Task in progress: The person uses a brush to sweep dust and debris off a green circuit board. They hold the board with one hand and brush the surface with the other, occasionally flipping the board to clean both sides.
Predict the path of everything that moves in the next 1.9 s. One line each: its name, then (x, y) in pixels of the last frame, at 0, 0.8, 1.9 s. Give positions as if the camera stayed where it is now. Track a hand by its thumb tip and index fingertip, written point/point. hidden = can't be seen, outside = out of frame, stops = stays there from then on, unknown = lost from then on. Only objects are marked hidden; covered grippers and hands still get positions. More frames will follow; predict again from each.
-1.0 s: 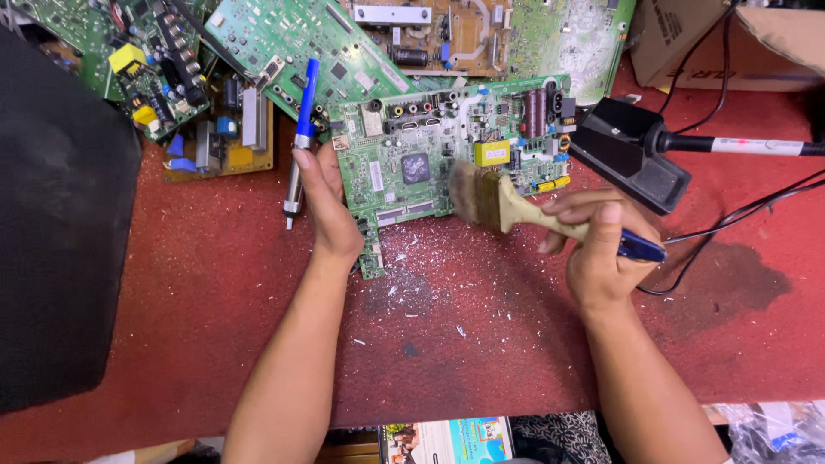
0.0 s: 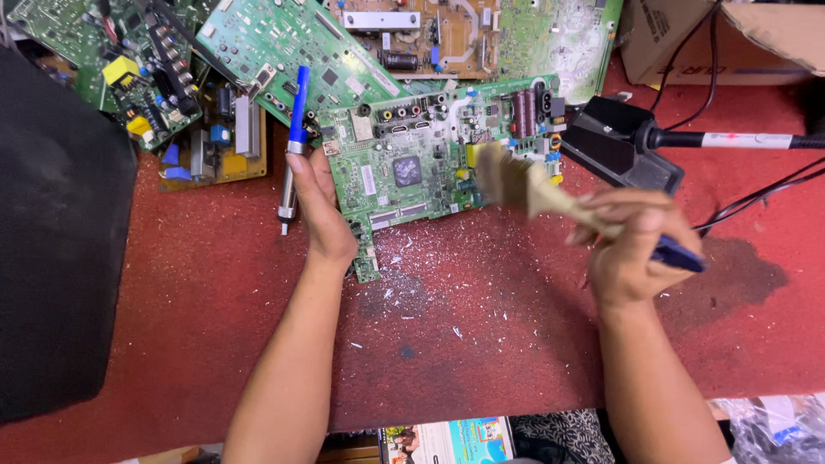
paintbrush with cream and blue handle: (577, 209) (594, 198) (640, 183)
left hand: (288, 168)/(314, 144) (296, 159)/(293, 138) (302, 161)/(301, 140)
right hand: (649, 213)/(606, 219) (624, 173)/(611, 190) (685, 154)/(673, 179)

